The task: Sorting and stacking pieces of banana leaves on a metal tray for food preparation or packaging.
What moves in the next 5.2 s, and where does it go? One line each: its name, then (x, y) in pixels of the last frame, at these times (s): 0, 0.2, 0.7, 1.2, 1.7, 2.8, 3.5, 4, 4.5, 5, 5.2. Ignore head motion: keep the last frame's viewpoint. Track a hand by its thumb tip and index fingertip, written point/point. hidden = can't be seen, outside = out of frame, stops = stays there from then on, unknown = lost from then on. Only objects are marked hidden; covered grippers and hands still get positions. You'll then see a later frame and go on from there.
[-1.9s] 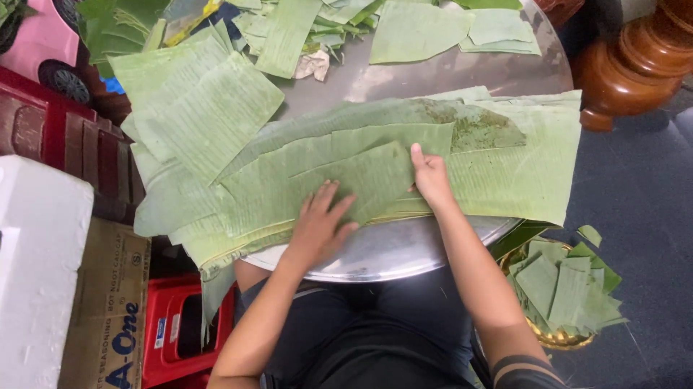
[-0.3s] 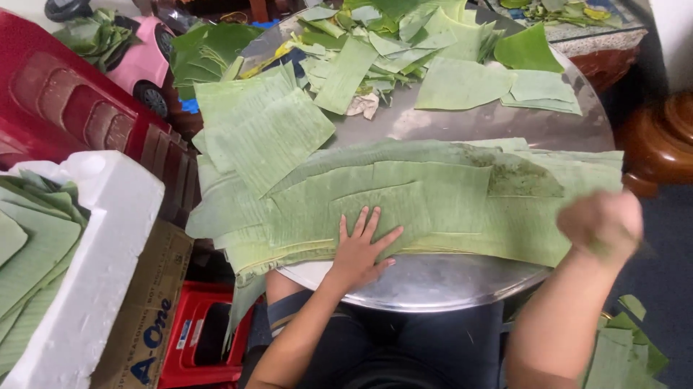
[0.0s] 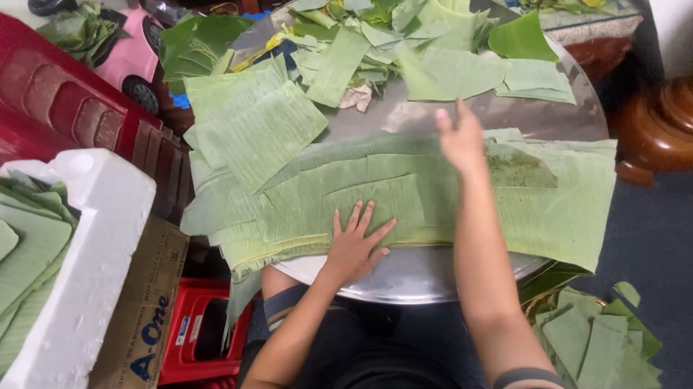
small rectangular banana leaf piece: (374, 203) (374, 203) (434, 137) (477, 113) stops
long wide banana leaf sheet: (384, 168) (384, 168) (384, 168) (384, 168) (384, 168) (389, 170) (407, 171) (413, 165) stops
left hand: (389, 250)/(396, 222) (388, 245)/(392, 216) (367, 241)/(359, 207) (362, 239)/(360, 213) (364, 240)/(367, 218) (323, 217)/(284, 190) (310, 212)/(285, 190) (344, 230)/(364, 210) (340, 229)/(362, 205) (345, 226)/(365, 203) (357, 225)/(365, 201)
right hand: (445, 113)/(453, 101) (404, 167)/(420, 156) (464, 136)/(465, 138) (461, 170)/(482, 159) (450, 218)/(489, 183) (407, 200)/(409, 198) (426, 198)/(427, 196) (411, 194)/(417, 198) (406, 200)/(415, 197) (409, 199)/(425, 187) (430, 178)/(458, 171)

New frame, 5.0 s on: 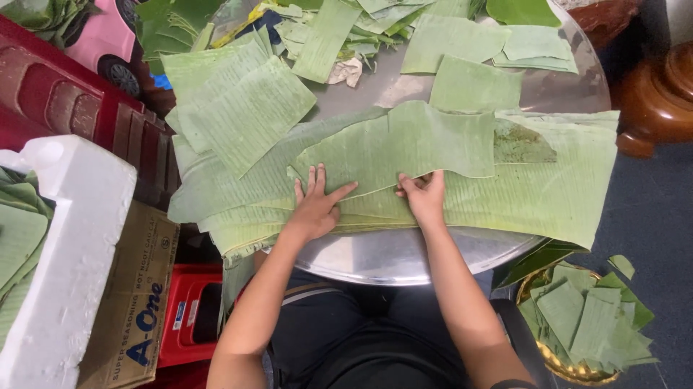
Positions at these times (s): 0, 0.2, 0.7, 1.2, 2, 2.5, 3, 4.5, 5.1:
long wide banana leaf sheet: (401, 144) (405, 143) (382, 148) (392, 145) (391, 147) (413, 141) (404, 148) (408, 140) (409, 147)
left hand: (335, 208)/(356, 183) (348, 206)/(356, 181) (356, 206)/(359, 182) (356, 206)/(358, 182) (356, 208)/(357, 183) (357, 209)/(357, 183) (357, 209)/(357, 183) (358, 215)/(359, 184) (358, 215)/(358, 184)
right hand: (402, 177)/(419, 165) (425, 155)/(453, 148) (411, 175)/(399, 162) (426, 172)/(417, 156) (441, 160)/(436, 146) (427, 167)/(443, 154) (430, 170)/(441, 157) (432, 159)/(450, 146) (428, 167)/(443, 149)

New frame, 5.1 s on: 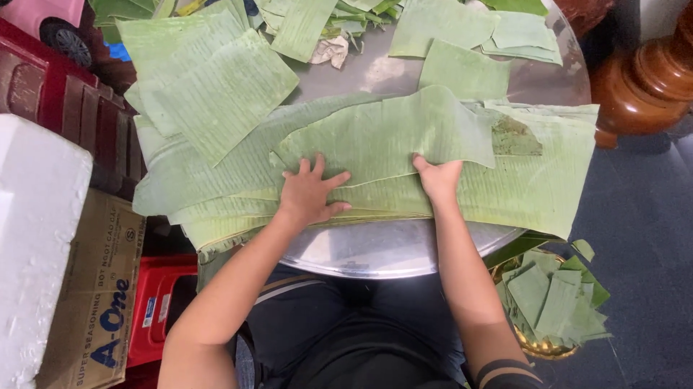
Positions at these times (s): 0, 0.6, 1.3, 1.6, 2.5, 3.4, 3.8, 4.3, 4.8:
long wide banana leaf sheet: (401, 135) (397, 131) (495, 126) (466, 174) (492, 124) (464, 147) stops
triangular banana leaf piece: hidden hidden (337, 156) (343, 163) (331, 146) (323, 139) stops
left hand: (348, 207)/(347, 173) (348, 204)/(346, 172) (326, 160)/(331, 152) (334, 161)/(330, 140) (361, 204)/(367, 169) (334, 168)/(339, 147) (334, 173)/(344, 149) (334, 175)/(346, 151) (340, 174)/(347, 151)
right hand: (418, 157)/(434, 138) (410, 163)/(429, 143) (465, 169)/(494, 161) (469, 200)/(500, 192) (498, 153)/(517, 155) (323, 193)/(326, 194) (324, 191)/(326, 189) (326, 196)/(328, 189) (353, 195)/(356, 192)

